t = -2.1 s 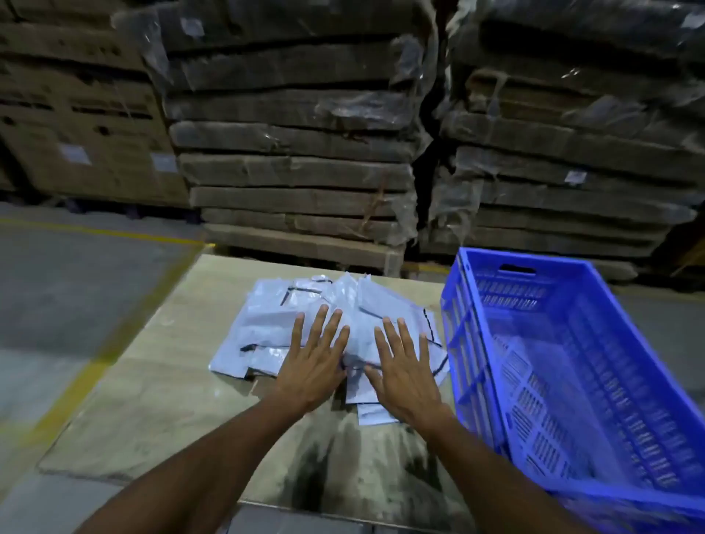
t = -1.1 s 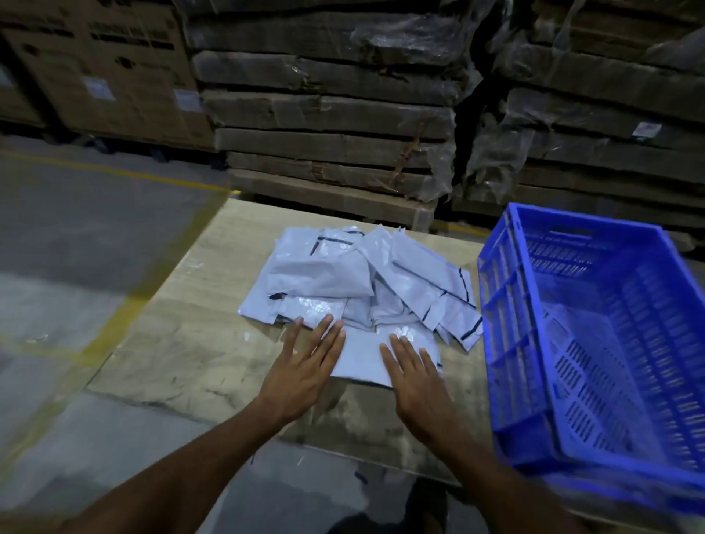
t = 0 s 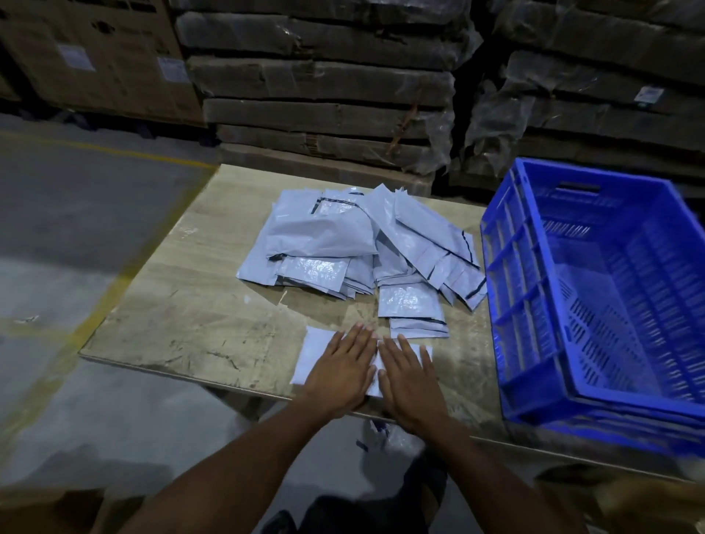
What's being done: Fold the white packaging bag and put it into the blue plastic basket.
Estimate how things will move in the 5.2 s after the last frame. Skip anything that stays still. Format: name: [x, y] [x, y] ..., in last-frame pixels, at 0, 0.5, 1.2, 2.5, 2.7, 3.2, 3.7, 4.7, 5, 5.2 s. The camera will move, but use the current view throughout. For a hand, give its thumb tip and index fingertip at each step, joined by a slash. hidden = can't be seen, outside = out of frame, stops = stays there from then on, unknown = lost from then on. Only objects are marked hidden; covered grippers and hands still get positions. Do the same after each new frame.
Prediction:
left hand: [371, 365]/[366, 345] [371, 368]/[368, 339] [371, 369]/[367, 340] [353, 370]/[347, 338] [354, 370]/[348, 339] [380, 369]/[366, 340] [379, 369]/[364, 338] [372, 374]/[354, 340] stops
right hand: [383, 371]/[383, 351] [383, 374]/[383, 349] [396, 378]/[404, 346] [377, 377]/[378, 352] [377, 378]/[379, 351] [397, 378]/[400, 349] [392, 379]/[393, 351] [379, 376]/[381, 349] [392, 372]/[389, 348] [394, 374]/[395, 345]

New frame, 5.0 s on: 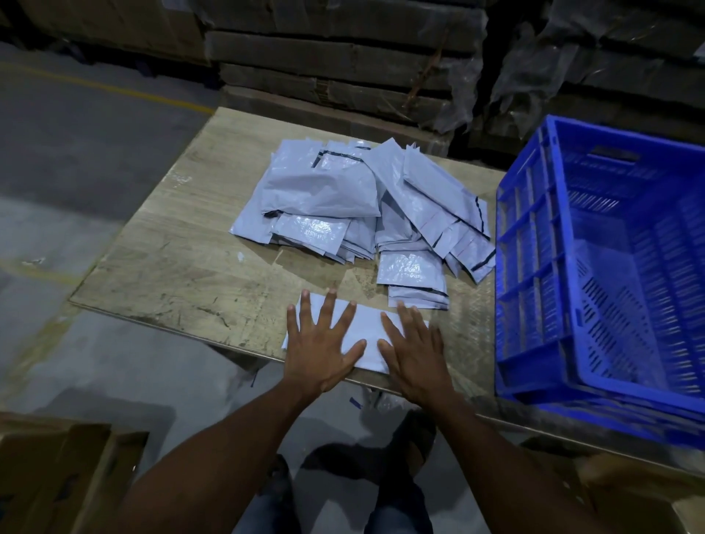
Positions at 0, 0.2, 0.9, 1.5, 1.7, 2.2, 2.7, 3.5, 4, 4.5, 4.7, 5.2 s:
white packaging bag: [355, 335] [354, 334] [358, 335] [356, 326] [349, 318] [359, 307] [348, 329] [346, 340] [348, 341] stops
left hand: [361, 341]/[348, 306] [361, 341]/[347, 305] [357, 336]/[347, 298] [297, 368]/[325, 320] [318, 336]/[302, 289] [325, 348]/[311, 302] [342, 333]/[337, 310] [360, 345]/[352, 320] [364, 355]/[375, 325] [339, 341]/[340, 314] [340, 342]/[341, 313] [342, 343]/[332, 314]
right hand: [385, 341]/[385, 316] [388, 342]/[391, 313] [373, 373]/[370, 337] [378, 379]/[352, 364] [378, 365]/[356, 350] [382, 357]/[375, 338] [361, 353]/[354, 334] [382, 353]/[389, 323] [382, 357]/[392, 330] [359, 354]/[369, 319] [356, 357]/[366, 324] [364, 350]/[366, 321]

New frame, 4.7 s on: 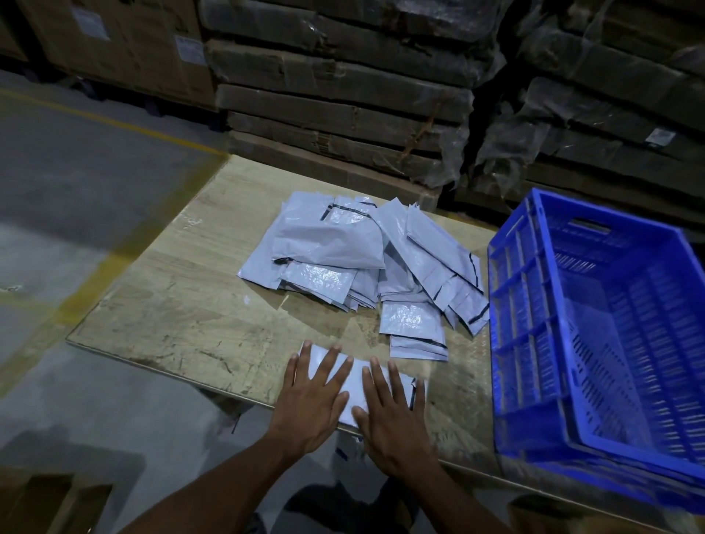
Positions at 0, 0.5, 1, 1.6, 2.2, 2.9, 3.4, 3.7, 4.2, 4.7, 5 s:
white packaging bag: [357, 390] [356, 390] [355, 388] [359, 384] [361, 375] [361, 353] [519, 286] [629, 257] [562, 305] hidden hidden
left hand: [343, 392]/[344, 361] [345, 393]/[335, 362] [347, 394]/[341, 362] [350, 407]/[345, 358] [341, 401]/[344, 353] [341, 366]/[324, 316] [389, 395]/[375, 349] [420, 392]/[409, 339] [435, 393]/[415, 332] stops
right hand: [359, 408]/[368, 373] [368, 402]/[369, 371] [358, 417]/[372, 372] [377, 452]/[367, 400] [373, 400]/[369, 379] [395, 401]/[375, 384] [506, 319]/[511, 289] [613, 293]/[626, 250] [557, 337]/[548, 303] [539, 338]/[545, 288] [536, 318]/[532, 308]

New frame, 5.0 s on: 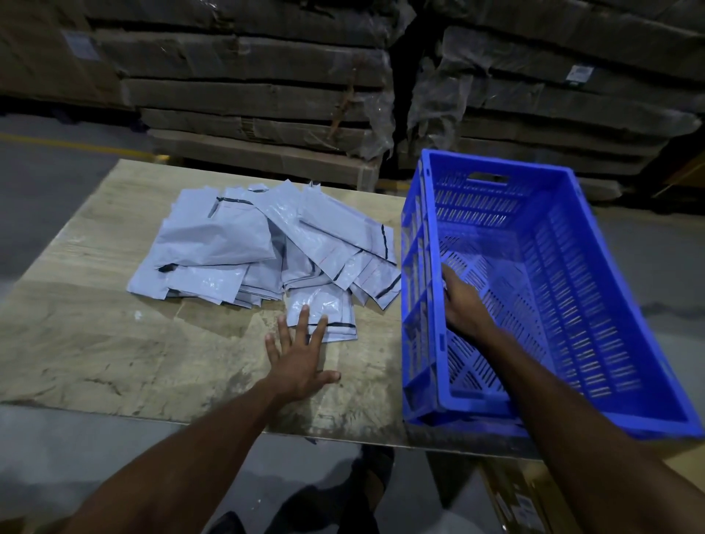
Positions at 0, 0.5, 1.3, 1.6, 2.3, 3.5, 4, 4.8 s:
white packaging bag: [346, 224] [346, 224] [346, 224] [339, 218] [297, 285] [251, 373] stops
left hand: [342, 376]/[324, 317] [341, 376]/[323, 316] [266, 362]/[255, 337] [264, 361]/[255, 333] [260, 357]/[229, 316] [265, 384]/[274, 361] [256, 386]/[258, 351] [219, 384]/[214, 348]
right hand: [429, 284]/[428, 274] [425, 311]/[429, 289] [358, 234]/[359, 224] [346, 242]/[343, 229] [293, 312]/[298, 306] [276, 383]/[274, 354] [272, 388]/[275, 355] [272, 388]/[277, 355]

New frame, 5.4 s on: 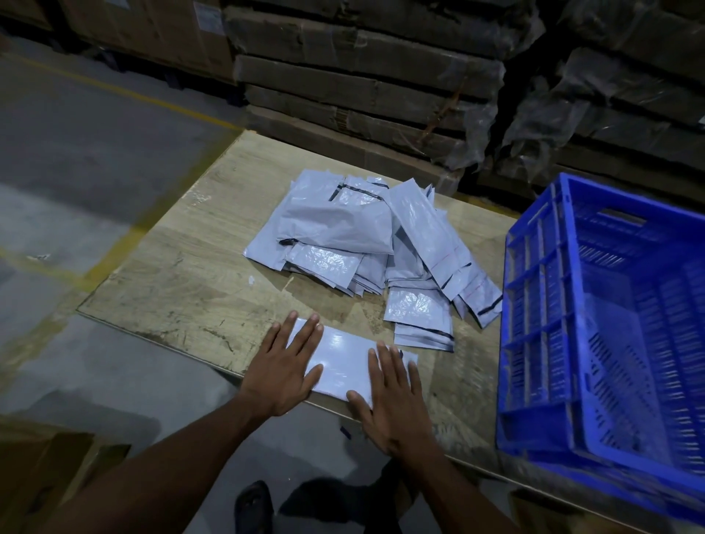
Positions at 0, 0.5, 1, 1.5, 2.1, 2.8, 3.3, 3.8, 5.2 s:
white packaging bag: [344, 362] [342, 363] [346, 364] [343, 362] [348, 352] [353, 333] [363, 353] [347, 368] [350, 367]
left hand: [318, 365]/[314, 326] [359, 379]/[365, 353] [332, 369]/[333, 336] [317, 366]/[316, 328] [319, 383]/[322, 341] [311, 356]/[284, 311] [318, 368]/[301, 319] [349, 365]/[349, 343] [327, 372]/[325, 327]
right hand: [353, 390]/[374, 351] [365, 377]/[368, 348] [366, 381]/[373, 349] [339, 391]/[344, 354] [360, 389]/[359, 368] [377, 383]/[362, 368] [386, 381]/[372, 359] [359, 380]/[359, 349] [361, 402]/[371, 360]

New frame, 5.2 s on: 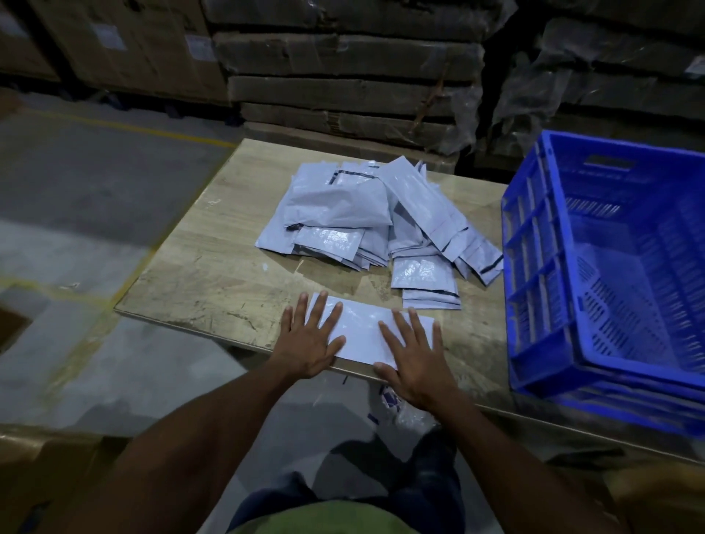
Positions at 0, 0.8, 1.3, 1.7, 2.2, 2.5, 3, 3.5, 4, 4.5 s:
white packaging bag: [363, 333] [372, 322] [395, 299] [545, 216] [630, 247] [570, 264] hidden hidden hidden hidden
left hand: [343, 336]/[336, 300] [343, 338]/[358, 307] [352, 328]/[330, 287] [422, 349]/[406, 301] [444, 352]/[435, 301] [442, 354]/[435, 301] [442, 355]/[435, 302] [445, 350]/[431, 298] [374, 335]/[360, 308] [369, 336]/[359, 305]
right hand: [377, 362]/[383, 325] [378, 368]/[365, 356] [420, 332]/[405, 312] [561, 237]/[551, 218] [643, 262]/[629, 248] [575, 296]/[562, 280] [539, 288]/[556, 241] [586, 245]/[585, 229] [460, 237]/[457, 214] [445, 314]/[436, 295]

